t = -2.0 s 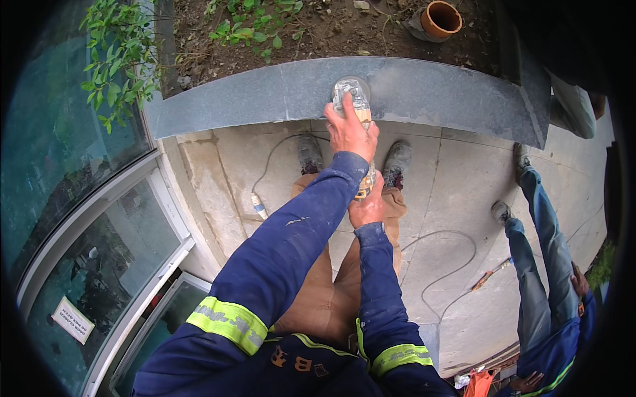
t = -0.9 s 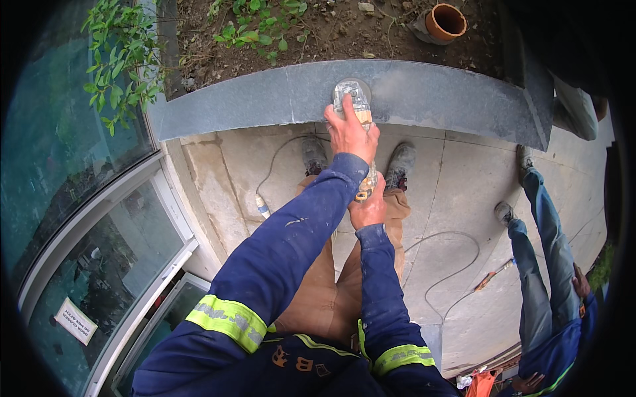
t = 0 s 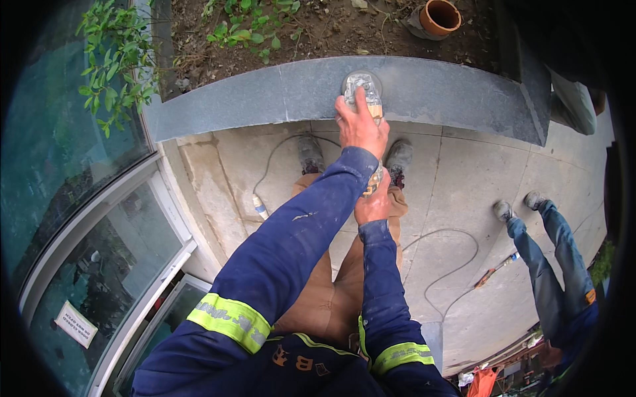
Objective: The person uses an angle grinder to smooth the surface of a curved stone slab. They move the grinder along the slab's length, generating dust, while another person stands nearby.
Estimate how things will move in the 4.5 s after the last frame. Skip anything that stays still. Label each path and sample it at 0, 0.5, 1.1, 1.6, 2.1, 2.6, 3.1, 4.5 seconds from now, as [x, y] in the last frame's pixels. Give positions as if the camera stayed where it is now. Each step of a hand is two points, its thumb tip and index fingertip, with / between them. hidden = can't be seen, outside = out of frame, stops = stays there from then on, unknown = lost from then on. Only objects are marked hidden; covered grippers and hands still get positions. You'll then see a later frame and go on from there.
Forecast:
angle grinder: [375, 110] [374, 113] [368, 120] [364, 113] [363, 104] [382, 114] [384, 110] [385, 109]
left hand: [381, 123]/[358, 88] [381, 126]/[357, 90] [374, 132]/[351, 97] [371, 124]/[346, 91] [371, 116]/[344, 83] [388, 128]/[366, 92] [389, 125]/[368, 87] [390, 124]/[368, 86]

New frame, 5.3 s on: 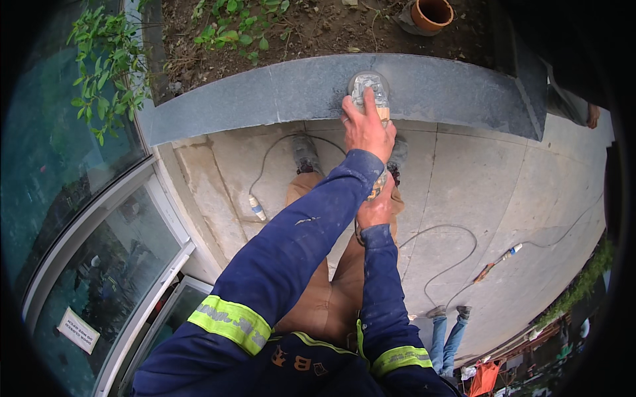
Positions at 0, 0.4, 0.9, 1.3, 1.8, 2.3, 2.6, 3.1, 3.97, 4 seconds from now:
angle grinder: [383, 112] [362, 115] [369, 102] [381, 116] [378, 112] [382, 106] [398, 97] [400, 102] [394, 108] [397, 108]
left hand: [388, 127]/[367, 89] [369, 127]/[345, 92] [374, 116]/[351, 80] [385, 128]/[363, 92] [382, 127]/[362, 89] [388, 119]/[366, 81] [402, 113]/[383, 74] [403, 118]/[382, 78] [399, 121]/[379, 82] [401, 122]/[381, 83]
right hand: [355, 187]/[386, 167] [344, 195]/[375, 171] [348, 183]/[378, 161] [354, 192]/[386, 170] [352, 189]/[383, 169] [355, 183]/[386, 163] [367, 174]/[397, 157] [367, 178]/[398, 160] stops

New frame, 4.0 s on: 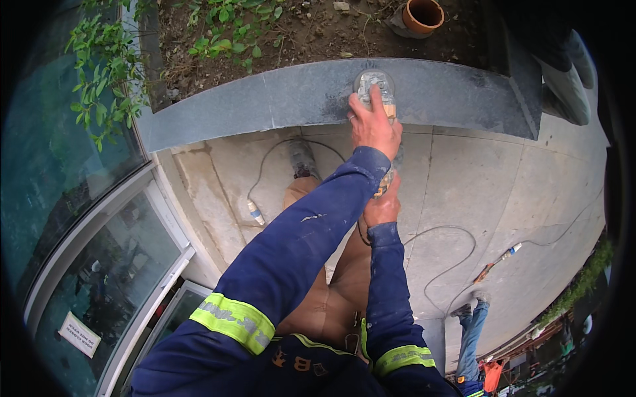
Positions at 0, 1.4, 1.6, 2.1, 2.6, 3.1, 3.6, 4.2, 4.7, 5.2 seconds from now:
left hand: [394, 125]/[373, 86] [392, 129]/[370, 91] [393, 119]/[371, 80] [397, 121]/[376, 82] [398, 119]/[377, 79] [397, 121]/[373, 82] [394, 130]/[373, 93] [395, 127]/[373, 89] [386, 128]/[361, 92] [388, 124]/[364, 88]

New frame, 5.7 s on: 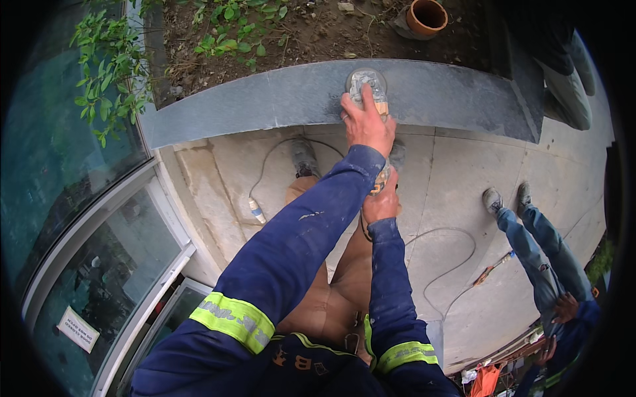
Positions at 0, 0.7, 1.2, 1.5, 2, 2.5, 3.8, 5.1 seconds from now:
angle grinder: [382, 107] [384, 115] [389, 109] [394, 102] [394, 104] [393, 106] [390, 112] [371, 125]
left hand: [388, 120]/[364, 85] [389, 128]/[365, 92] [394, 123]/[372, 86] [397, 116]/[377, 78] [400, 118]/[378, 80] [399, 120]/[377, 83] [394, 127]/[373, 91] [376, 136]/[353, 102]
right hand: [359, 188]/[389, 166] [366, 188]/[390, 170] [362, 188]/[393, 167] [368, 182]/[397, 162] [368, 183]/[397, 163] [368, 186]/[398, 164] [361, 190]/[392, 170] [346, 198]/[376, 177]

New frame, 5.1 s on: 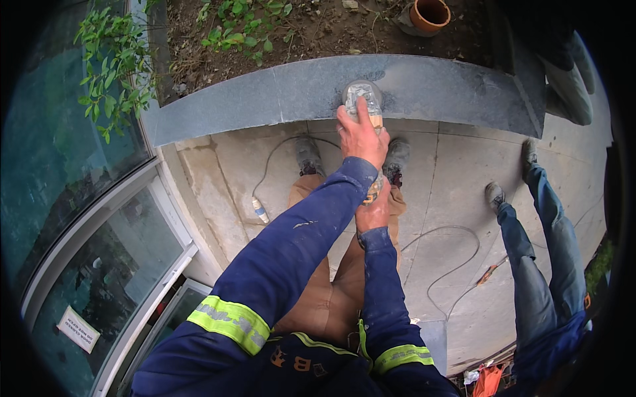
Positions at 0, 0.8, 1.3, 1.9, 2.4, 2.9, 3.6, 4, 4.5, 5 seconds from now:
angle grinder: [377, 121] [383, 113] [389, 119] [396, 117] [397, 117] [396, 121] [390, 114] [393, 119] [394, 118] [391, 112]
left hand: [382, 132]/[359, 98] [388, 126]/[366, 90] [395, 133]/[374, 96] [399, 131]/[380, 93] [399, 130]/[381, 93] [399, 135]/[381, 99] [394, 128]/[375, 91] [397, 133]/[378, 96] [397, 132]/[379, 94] [396, 126]/[375, 89]
right hand: [352, 195]/[382, 174] [356, 188]/[388, 167] [360, 190]/[391, 171] [364, 188]/[395, 171] [366, 188]/[396, 170] [365, 193]/[396, 174] [360, 189]/[392, 169] [362, 192]/[393, 173] [363, 191]/[395, 172] [362, 187]/[393, 168]

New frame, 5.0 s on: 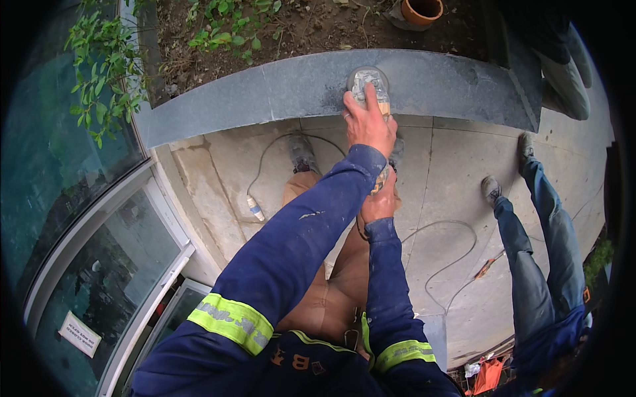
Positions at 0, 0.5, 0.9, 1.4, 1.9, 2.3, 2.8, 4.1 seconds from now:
angle grinder: [384, 107] [380, 114] [370, 120] [372, 122] [370, 122] [367, 123] [365, 116] [369, 122]
left hand: [389, 122]/[367, 85] [385, 128]/[363, 92] [376, 133]/[352, 98] [377, 136]/[356, 99] [376, 135]/[353, 100] [373, 134]/[349, 100] [370, 129]/[346, 94] [374, 135]/[351, 100]
right hand: [355, 184]/[387, 164] [353, 188]/[384, 168] [346, 195]/[377, 172] [346, 194]/[378, 174] [345, 194]/[376, 173] [346, 194]/[376, 173] [343, 191]/[373, 170] [344, 196]/[375, 175]

